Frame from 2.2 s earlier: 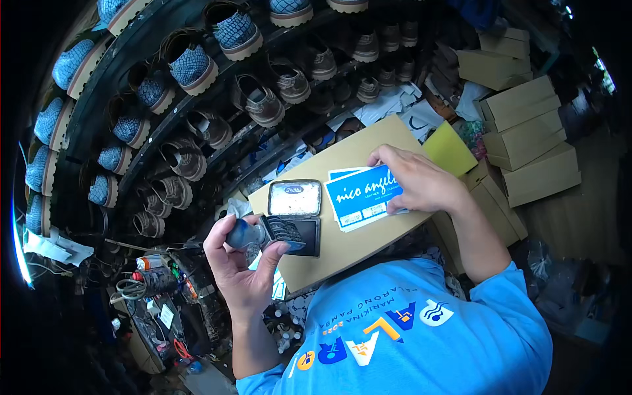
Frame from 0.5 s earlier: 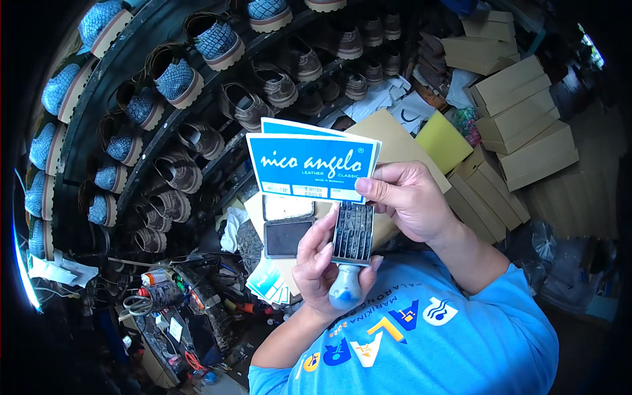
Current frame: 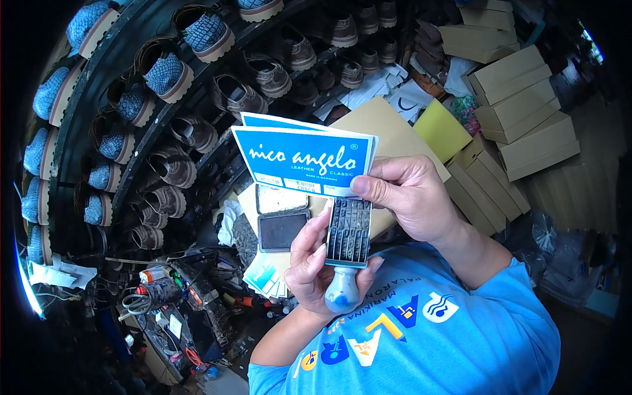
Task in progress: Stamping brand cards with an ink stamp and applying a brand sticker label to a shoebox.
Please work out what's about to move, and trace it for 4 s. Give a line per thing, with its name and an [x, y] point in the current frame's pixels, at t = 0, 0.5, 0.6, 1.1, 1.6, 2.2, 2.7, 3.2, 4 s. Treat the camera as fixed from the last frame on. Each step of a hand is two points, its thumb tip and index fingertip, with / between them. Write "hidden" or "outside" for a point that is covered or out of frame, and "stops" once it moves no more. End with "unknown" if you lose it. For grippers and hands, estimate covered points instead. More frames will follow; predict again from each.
rubber band stamp with blue-grey handle: [347, 253] [350, 254] [352, 257] [271, 295] [212, 266] [244, 291] [223, 295] [266, 231] [346, 250]
stack of blue brand cards: [304, 159] [300, 179] [299, 183] [303, 168] [285, 210] [329, 153] [331, 152] [329, 152] [302, 155]
blue nico angelo card: hidden hidden hidden hidden [277, 225] [267, 267] [260, 271] stops
left hand: [379, 263]/[325, 252] [381, 265]/[328, 250] [382, 266]/[328, 251] [277, 313]/[231, 276] [242, 243]/[223, 237] [255, 278]/[246, 279] [250, 287]/[212, 276] [287, 236]/[252, 212] [379, 265]/[323, 247]
right hand: [355, 184]/[341, 180] [356, 196]/[346, 195] [356, 197]/[348, 198] [355, 173]/[346, 186] [325, 214]/[322, 224] [364, 162]/[355, 164] [368, 161]/[358, 168] [371, 160]/[354, 167] [358, 174]/[341, 186]

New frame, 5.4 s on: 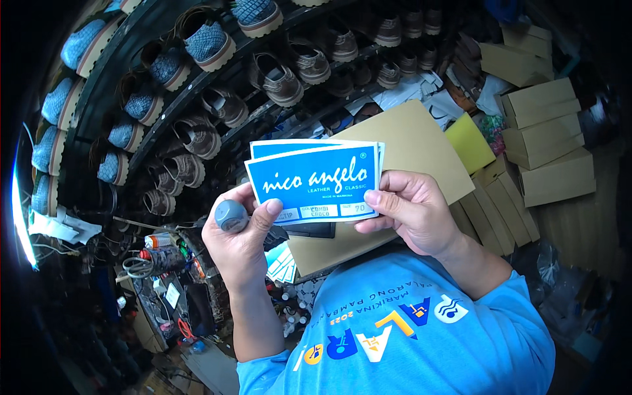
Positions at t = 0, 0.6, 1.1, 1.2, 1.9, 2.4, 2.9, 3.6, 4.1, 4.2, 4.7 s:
rubber band stamp with blue-grey handle: [231, 215] [217, 262] [234, 289] [227, 293] [313, 232] [312, 235] [315, 236] [269, 216] [299, 212] stops
stack of blue brand cards: [318, 178] [385, 152] [391, 168] [391, 168] [391, 168] [391, 168] [391, 168] [391, 168] [383, 174] [381, 166] [377, 171]
blue nico angelo card: [313, 185] [244, 225] [272, 252] stops
left hand: [276, 203]/[258, 182] [231, 246]/[223, 247] [251, 273]/[232, 274] [230, 298]/[215, 270] [276, 226]/[301, 198] [274, 231]/[301, 203] [274, 231]/[301, 203] [293, 217]/[262, 180] [307, 220]/[302, 173] [307, 220]/[300, 174] [308, 224]/[298, 176]
right hand: [371, 190]/[360, 204] [415, 157]/[404, 145] [444, 149]/[451, 113] [404, 178]/[399, 133] [339, 249]/[322, 232] [337, 269]/[325, 229] [339, 270]/[330, 240] [421, 183]/[416, 126] [411, 186]/[401, 143] [411, 176]/[400, 137] [408, 189]/[411, 146]

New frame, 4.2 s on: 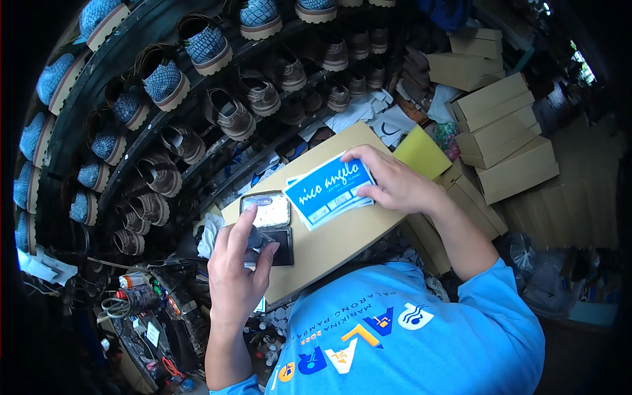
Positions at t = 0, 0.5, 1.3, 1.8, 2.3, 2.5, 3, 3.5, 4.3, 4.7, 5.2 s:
rubber band stamp with blue-grey handle: [257, 243] [260, 243] [335, 257] [334, 264] [331, 260] [232, 278] [200, 253] [211, 291] [257, 263] [275, 263] [277, 262]
stack of blue brand cards: [331, 190] [327, 196] [295, 168] [288, 184] [292, 180] [296, 177] [285, 210] [331, 196] [338, 197] stops
blue nico angelo card: hidden hidden hidden hidden hidden hidden [268, 220] [240, 277] [232, 287] stops
left hand: [266, 249]/[254, 207] [268, 253]/[252, 209] [363, 271]/[317, 251] [364, 278]/[313, 261] [362, 274]/[311, 249] [255, 301]/[215, 245] [231, 234]/[227, 239] [225, 284]/[219, 281] [210, 278]/[228, 233] [238, 265]/[260, 226] [239, 263]/[264, 229]
right hand: [363, 195]/[347, 159] [361, 208]/[359, 166] [352, 186]/[333, 191] [348, 199]/[332, 203] [344, 208]/[332, 214] [349, 187]/[334, 195] [325, 218]/[316, 216] [364, 186]/[362, 165] [292, 285]/[268, 250] [301, 280]/[285, 275] [300, 278]/[288, 267]

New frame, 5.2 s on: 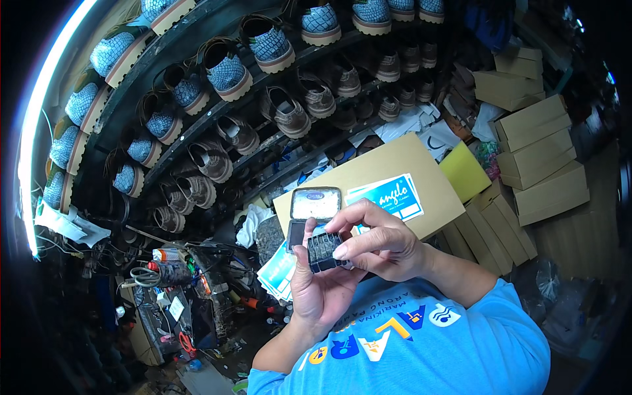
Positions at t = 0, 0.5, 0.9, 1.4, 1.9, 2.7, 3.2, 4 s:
rubber band stamp with blue-grey handle: [326, 250] [325, 251] [326, 251] [327, 253] [328, 253] [328, 253] [284, 226] [309, 236]
left hand: [289, 246]/[315, 220] [288, 249]/[314, 225] [288, 251]/[315, 225] [286, 251]/[315, 226] [289, 253]/[316, 224] [290, 251]/[319, 224] [296, 239]/[255, 200] [315, 245]/[304, 202]
right hand: [345, 266]/[339, 253] [348, 266]/[341, 253] [346, 269]/[340, 255] [349, 278]/[339, 238] [347, 279]/[341, 252] [347, 280]/[339, 251] [405, 216]/[396, 171] [408, 208]/[407, 198]

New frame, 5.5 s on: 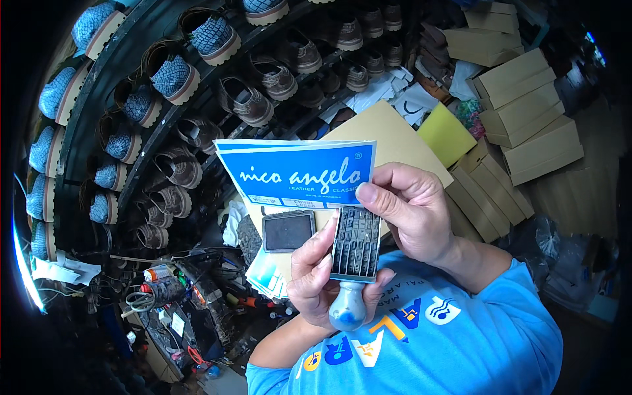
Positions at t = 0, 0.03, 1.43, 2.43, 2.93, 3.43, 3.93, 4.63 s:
rubber band stamp with blue-grey handle: [354, 265] [354, 264] [202, 295] [271, 233] [303, 250] [345, 255] [345, 259] [251, 292]
stack of blue brand cards: [297, 174] [298, 173] [288, 222] [315, 159] [309, 149] [305, 154] [294, 163] [288, 178]
blue nico angelo card: hidden hidden [244, 251] hidden hidden [264, 270] stops
left hand: [386, 275]/[329, 263] [386, 276]/[329, 262] [217, 271]/[215, 265] [289, 241]/[252, 206] [335, 261]/[278, 223] [381, 268]/[318, 256] [379, 271]/[318, 266] [261, 323]/[229, 273]
right hand: [363, 191]/[351, 191] [363, 192]/[352, 192] [318, 221]/[317, 225] [367, 164]/[352, 168] [359, 159]/[343, 163] [362, 179]/[345, 188] [359, 194]/[344, 196] [358, 176]/[345, 189]

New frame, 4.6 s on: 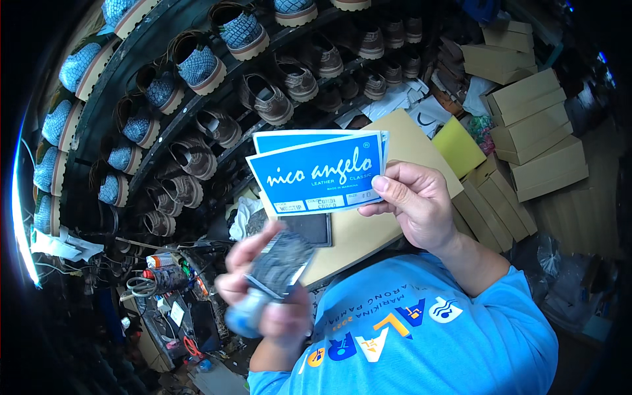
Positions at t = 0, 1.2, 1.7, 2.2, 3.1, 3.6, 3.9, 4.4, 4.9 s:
rubber band stamp with blue-grey handle: [270, 279] [228, 283] [223, 292] [315, 243] stops
stack of blue brand cards: [319, 171] [338, 187] [356, 199] [378, 183] stops
left hand: [277, 311]/[248, 260] [243, 268]/[243, 269] [241, 290]/[214, 271] [267, 244]/[303, 212] [274, 246]/[320, 220] [270, 247]/[316, 222] stops
right hand: [382, 176]/[368, 188] [360, 180]/[356, 154] [380, 204]/[374, 163] [341, 253]/[323, 227] [334, 267]/[324, 231] [335, 264]/[330, 234] [333, 260]/[328, 233] [332, 263]/[329, 233] [338, 265]/[321, 226]

